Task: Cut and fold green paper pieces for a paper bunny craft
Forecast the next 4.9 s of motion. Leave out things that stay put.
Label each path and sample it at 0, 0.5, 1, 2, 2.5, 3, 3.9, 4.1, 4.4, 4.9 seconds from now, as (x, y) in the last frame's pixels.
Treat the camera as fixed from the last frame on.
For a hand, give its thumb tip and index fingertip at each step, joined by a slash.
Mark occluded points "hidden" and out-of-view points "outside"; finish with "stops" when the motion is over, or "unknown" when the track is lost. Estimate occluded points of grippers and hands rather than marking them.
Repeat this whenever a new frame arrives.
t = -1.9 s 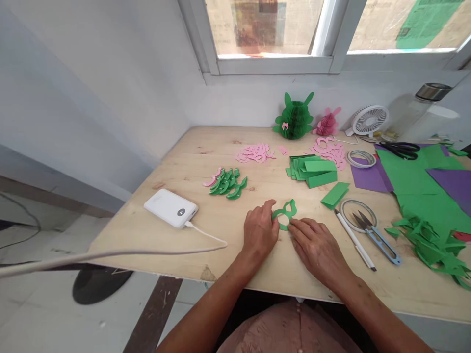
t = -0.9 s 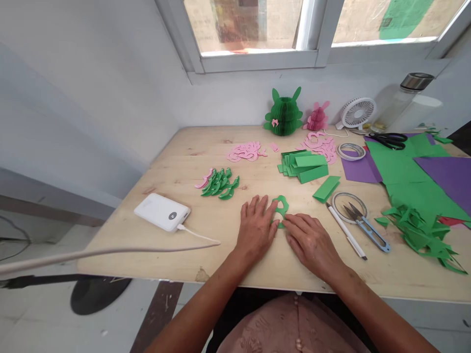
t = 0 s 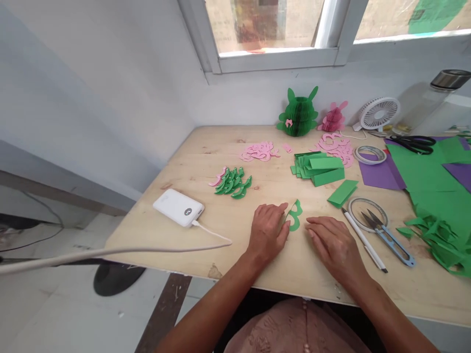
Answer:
green curved paper cutout: (295, 216) (295, 216) (281, 209) stops
blue-handled thread snips: (386, 235) (386, 235) (386, 235) (386, 235) (388, 234) (385, 233) (400, 232) (398, 231) (411, 233) (390, 232)
left hand: (287, 222)/(289, 207) (284, 223)/(283, 224) (269, 214)/(269, 217) (279, 215)/(274, 209) (278, 217)/(275, 221) (284, 215)/(279, 211) (338, 208)/(337, 206) (332, 204)/(334, 204) (329, 201)/(331, 202) (317, 197)/(321, 198)
right hand: (312, 233)/(304, 229) (315, 239)/(311, 241) (318, 243)/(313, 244) (399, 247)/(398, 238) (389, 247)/(389, 235) (384, 242)/(388, 231) (396, 242)/(398, 229) (398, 242)/(399, 229) (407, 242)/(411, 228) (390, 242)/(390, 231)

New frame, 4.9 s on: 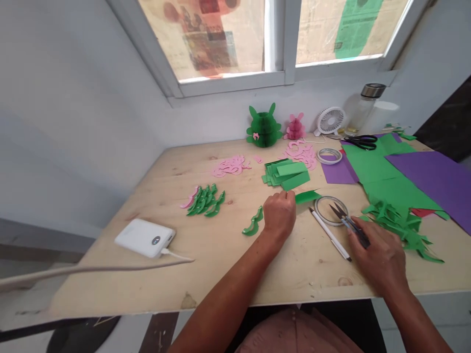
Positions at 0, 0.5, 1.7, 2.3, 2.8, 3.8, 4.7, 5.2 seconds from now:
green paper rectangle: (307, 197) (295, 198) (288, 218) (283, 231) (275, 240) (277, 218) (259, 210) (259, 210)
left hand: (284, 201)/(289, 202) (274, 204)/(278, 206) (281, 243)/(284, 239) (287, 245)/(278, 250) (285, 240)/(280, 253) (246, 231)/(246, 217) (238, 227)/(241, 222) (245, 236)/(246, 231)
right hand: (349, 231)/(349, 221) (345, 231)/(347, 220) (286, 225)/(285, 232) (289, 229)/(291, 241) (284, 231)/(286, 242) (287, 215)/(286, 201) (269, 221)/(273, 209) (257, 219)/(262, 216)

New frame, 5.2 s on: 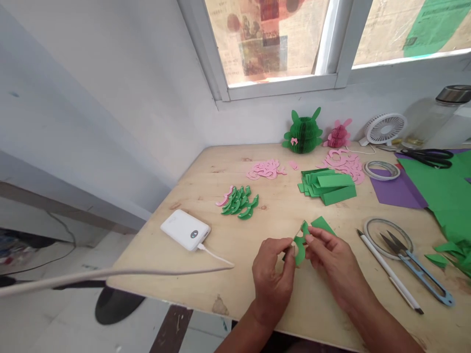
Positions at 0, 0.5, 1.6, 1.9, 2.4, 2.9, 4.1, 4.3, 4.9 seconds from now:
green curved paper cutout: (300, 243) (300, 241) (300, 247) (301, 248) (299, 247) (300, 248) (290, 250) stops
blue-handled thread snips: (414, 265) (414, 265) (414, 265) (414, 265) (414, 265) (414, 265) (413, 256) (432, 255) (455, 256)
left hand: (289, 250)/(293, 245) (296, 249)/(295, 237) (298, 242)/(297, 235) (298, 244)/(297, 235) (295, 242)/(295, 234) (295, 244)/(294, 235) (305, 259)/(311, 248) (340, 267)/(347, 263) (400, 251)/(396, 253)
right hand: (304, 233)/(303, 229) (304, 234)/(305, 236) (304, 235)/(303, 236) (304, 237)/(301, 237) (302, 241)/(299, 243) (302, 240)/(302, 248) (414, 264)/(414, 251) (429, 266)/(428, 254) (444, 265)/(445, 257)

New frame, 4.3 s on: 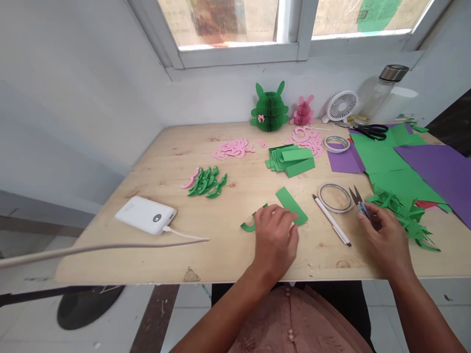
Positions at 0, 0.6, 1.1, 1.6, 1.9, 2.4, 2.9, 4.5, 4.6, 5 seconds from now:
blue-handled thread snips: (361, 206) (374, 204) (386, 209) (407, 190) (409, 187) (405, 185) (393, 190) hidden hidden (447, 256)
thin white tape roll: (336, 197) (337, 195) (345, 188) (352, 198) (352, 199) (353, 201) (354, 202) (345, 199) stops
left hand: (294, 225)/(299, 221) (341, 207)/(339, 209) (347, 204)/(346, 205) (352, 211)/(353, 213) (354, 213)/(354, 214) (368, 209)/(363, 194) (366, 195)/(360, 201) (347, 191)/(343, 194) stops
right hand: (358, 214)/(360, 207) (368, 212)/(370, 207) (381, 211)/(381, 206) (383, 194)/(382, 190) (379, 190)/(386, 197) (377, 190)/(381, 192) (377, 192)/(374, 193) unknown

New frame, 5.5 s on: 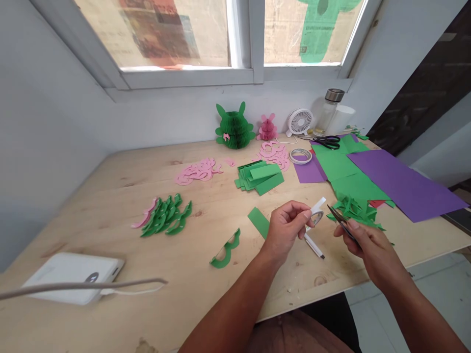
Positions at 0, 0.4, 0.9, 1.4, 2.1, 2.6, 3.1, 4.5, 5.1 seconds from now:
blue-handled thread snips: (344, 225) (341, 224) (339, 220) (337, 219) (334, 214) stops
right hand: (346, 219)/(336, 237) (342, 217)/(333, 234) (340, 214)/(331, 231) (339, 214)/(330, 230) (338, 214)/(331, 231) (339, 214)/(332, 232) (338, 215)/(333, 232) (336, 217)/(330, 231) (336, 218)/(329, 231)

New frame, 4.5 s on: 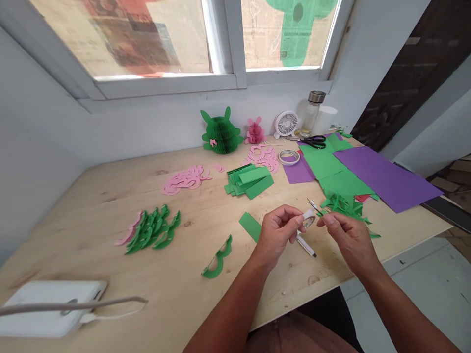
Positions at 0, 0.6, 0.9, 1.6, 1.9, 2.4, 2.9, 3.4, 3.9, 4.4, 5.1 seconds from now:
blue-handled thread snips: (319, 211) (318, 211) (318, 211) (319, 211) (329, 209) (341, 220) (351, 225) (307, 243) (281, 270) (272, 280) (271, 280)
thin white tape roll: (306, 222) (307, 221) (306, 221) (306, 221) (307, 219) (295, 204) (294, 203) (293, 209) stops
left hand: (306, 216)/(303, 220) (306, 216)/(303, 220) (306, 216)/(303, 220) (306, 217)/(304, 221) (307, 217)/(303, 220) (308, 212)/(310, 213) (310, 212)/(312, 210) (266, 270)/(274, 269) (241, 278)/(249, 271) (245, 287)/(253, 284) (249, 282)/(252, 287)
right hand: (323, 215)/(319, 229) (323, 216)/(319, 229) (324, 215)/(320, 230) (322, 216)/(320, 228) (331, 215)/(329, 223) (337, 224)/(337, 225) (349, 232)/(346, 229) (304, 249)/(306, 248) (280, 282)/(287, 268) (270, 296)/(283, 279) (267, 295)/(283, 278)

